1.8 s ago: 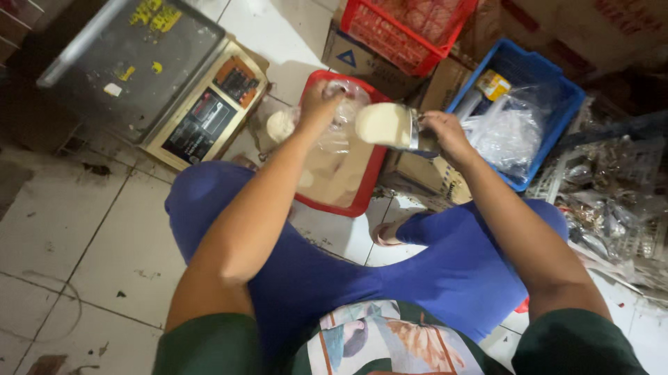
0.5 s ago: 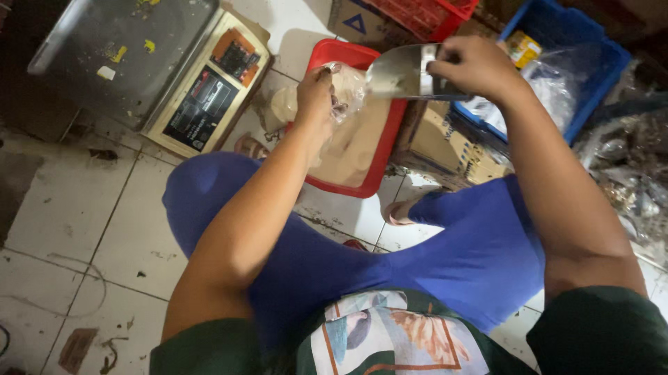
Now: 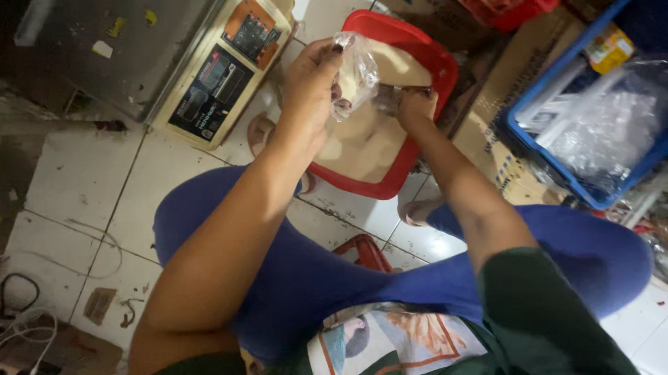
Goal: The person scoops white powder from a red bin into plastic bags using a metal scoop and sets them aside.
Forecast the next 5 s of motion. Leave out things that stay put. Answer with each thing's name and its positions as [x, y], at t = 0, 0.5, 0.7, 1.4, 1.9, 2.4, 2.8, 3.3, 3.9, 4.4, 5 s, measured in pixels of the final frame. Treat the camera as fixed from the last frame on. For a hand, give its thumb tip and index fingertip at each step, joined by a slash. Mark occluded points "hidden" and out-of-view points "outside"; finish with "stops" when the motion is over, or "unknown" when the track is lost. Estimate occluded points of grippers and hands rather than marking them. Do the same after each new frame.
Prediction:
metal scoop: [390, 100] [341, 141] [342, 147] [413, 116] [465, 155] [435, 156] [498, 94] [445, 70] [400, 125] [370, 162] [465, 122]
clear plastic bag of powder: [353, 75] [355, 71] [354, 71] [377, 70] [418, 98] [420, 105] [402, 87] [382, 73] [382, 81] [391, 76] [415, 62]
left hand: [340, 50]/[349, 44] [341, 48]/[351, 44] [340, 46]/[351, 39] [368, 42]/[379, 35] [428, 68]/[444, 52] [419, 81]/[438, 48] [396, 67]/[408, 36] [373, 61]/[381, 36] [372, 68]/[382, 44] [379, 65]/[391, 40] [416, 45]/[434, 24]
right hand: [400, 108]/[405, 97] [342, 116]/[346, 109] [341, 127]/[348, 126] [448, 96]/[438, 93] [492, 86]/[514, 78] [468, 79]/[485, 76] [544, 56]/[552, 44] [418, 94]/[423, 87] [385, 148]/[387, 147] [371, 140]/[370, 147] [505, 92]/[497, 94]

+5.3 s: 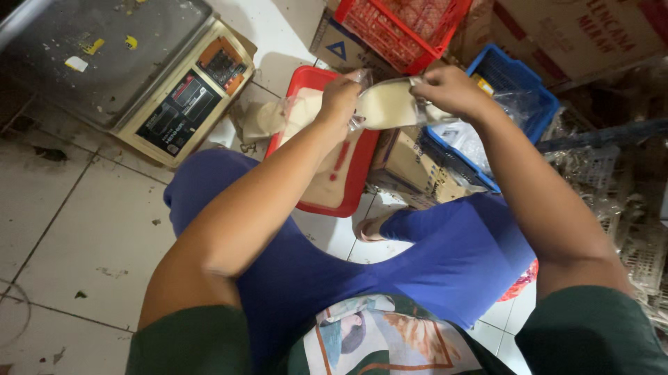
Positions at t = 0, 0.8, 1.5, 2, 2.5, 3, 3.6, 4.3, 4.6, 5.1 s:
metal scoop: [394, 104] [382, 107] [339, 172] [332, 181] [332, 181] [332, 181] [308, 175] [289, 172] [289, 188] [348, 138]
clear plastic bag of powder: [355, 104] [361, 132] [350, 113] [356, 120] [360, 115] [332, 112] [298, 93] [301, 91] [303, 92] [322, 92]
left hand: [360, 89]/[371, 76] [362, 93]/[373, 79] [349, 96]/[355, 91] [354, 107]/[361, 97] [350, 95]/[353, 95] [317, 69]/[315, 76] [270, 57]/[270, 68] [277, 60]/[278, 75] [282, 63]/[281, 75] [306, 65]/[307, 75]
right hand: [416, 92]/[427, 100] [402, 80]/[412, 78] [348, 172]/[345, 171] [371, 117]/[371, 116] [395, 113]/[393, 113] [360, 177]/[361, 168] [318, 186]/[323, 185] [301, 176]/[303, 178] [300, 179]/[306, 186] [369, 129]/[363, 128]

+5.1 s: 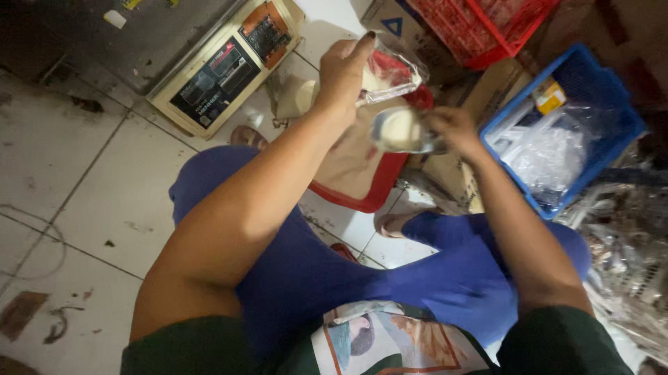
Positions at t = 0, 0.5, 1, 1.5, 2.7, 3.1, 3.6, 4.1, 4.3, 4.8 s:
metal scoop: [403, 130] [463, 93] [449, 83] [407, 125] [380, 156] stops
clear plastic bag of powder: [384, 75] [399, 97] [397, 101] [385, 75] [379, 10] [357, 37] [358, 65] [376, 47] stops
left hand: [370, 39]/[370, 50] [406, 55]/[411, 67] [408, 52]/[418, 62] [375, 30]/[378, 40] outside [347, 11]/[350, 21] [357, 59]/[350, 60] [392, 99]/[384, 95] [404, 130]/[402, 125] [441, 131]/[433, 119]
right hand: [429, 120]/[423, 117] [492, 79]/[515, 72] [487, 69]/[503, 60] [430, 129]/[422, 135] [421, 205]/[418, 185] [419, 194]/[420, 185] [423, 191]/[423, 177] [494, 138]/[516, 121] [515, 129]/[518, 125] [572, 123]/[574, 136]

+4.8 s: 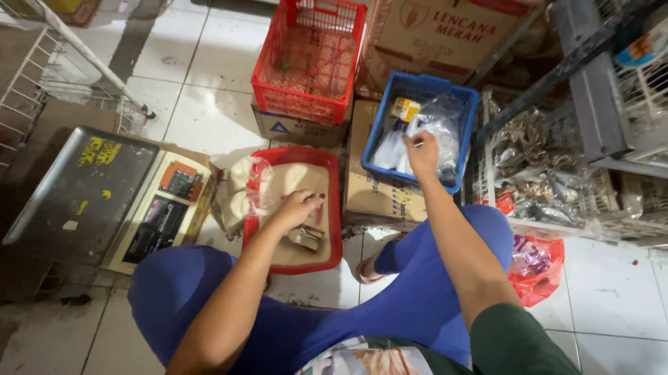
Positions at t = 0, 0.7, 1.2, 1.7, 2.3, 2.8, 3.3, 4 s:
clear plastic bag of powder: [411, 135] [335, 243] [324, 215] [328, 187] [325, 171] [335, 233] [322, 206] [269, 204]
left hand: [319, 200]/[315, 195] [341, 207]/[337, 190] [301, 184]/[299, 184] [255, 162]/[254, 152] [249, 165]/[243, 153] [342, 207]/[335, 203] [319, 209]/[315, 200] [273, 201]/[264, 191]
right hand: [403, 139]/[412, 144] [336, 212]/[330, 200] [360, 198]/[361, 195] [403, 162]/[399, 159] [411, 156]/[411, 157] [339, 198]/[335, 201] [338, 188]/[344, 189] [305, 206]/[296, 204]

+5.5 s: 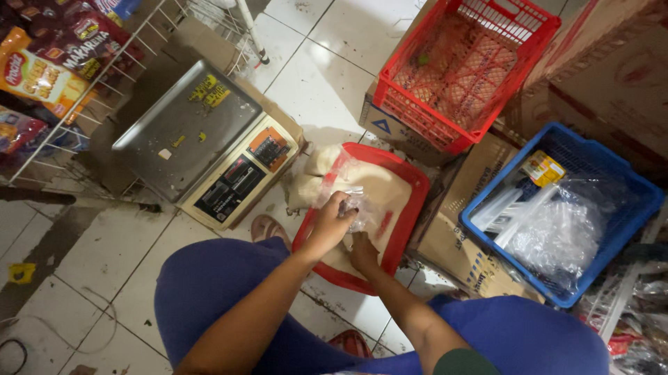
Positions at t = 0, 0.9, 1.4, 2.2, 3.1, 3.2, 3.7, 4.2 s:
metal scoop: [350, 240] [354, 231] [352, 233] [349, 236] [382, 225] [381, 226] [350, 226] [363, 215]
clear plastic bag of powder: [356, 209] [353, 204] [349, 199] [355, 205] [360, 195] [362, 201] [362, 212] [373, 218]
left hand: [355, 211]/[349, 200] [354, 203]/[351, 197] [348, 202]/[344, 193] [353, 202]/[347, 190] [367, 187]/[360, 179] [363, 184]/[360, 178] [366, 185]/[365, 178] [368, 193]/[364, 187]
right hand: [351, 248]/[352, 234] [350, 237]/[355, 236] [363, 208]/[365, 211] [352, 215]/[352, 223] [429, 201]/[433, 201] [427, 201]/[434, 201] [390, 194]/[410, 191] [384, 196]/[391, 197]

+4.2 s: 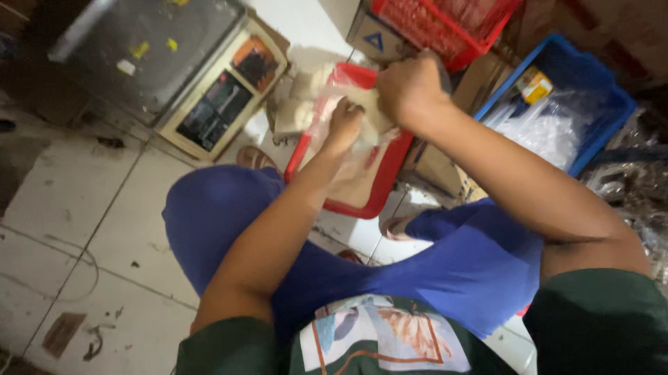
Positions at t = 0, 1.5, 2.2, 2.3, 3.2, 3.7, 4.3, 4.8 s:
metal scoop: [382, 108] [360, 116] [342, 105] stops
clear plastic bag of powder: [311, 84] [311, 84] [311, 84] [311, 84] [296, 81] [296, 82] [305, 77] [303, 80]
clear plastic bag of powder: [365, 135] [357, 161] [336, 152] stops
left hand: [360, 107]/[355, 102] [351, 154]/[346, 152] [318, 126]/[308, 140] [314, 130]/[314, 134] [290, 123]/[299, 123] stops
right hand: [389, 99]/[396, 101] [374, 133]/[382, 129] [334, 92]/[344, 92] [334, 91]/[333, 91] [304, 66]/[303, 72] [296, 65]/[305, 77] [329, 77]/[336, 70] [319, 104]/[324, 107]

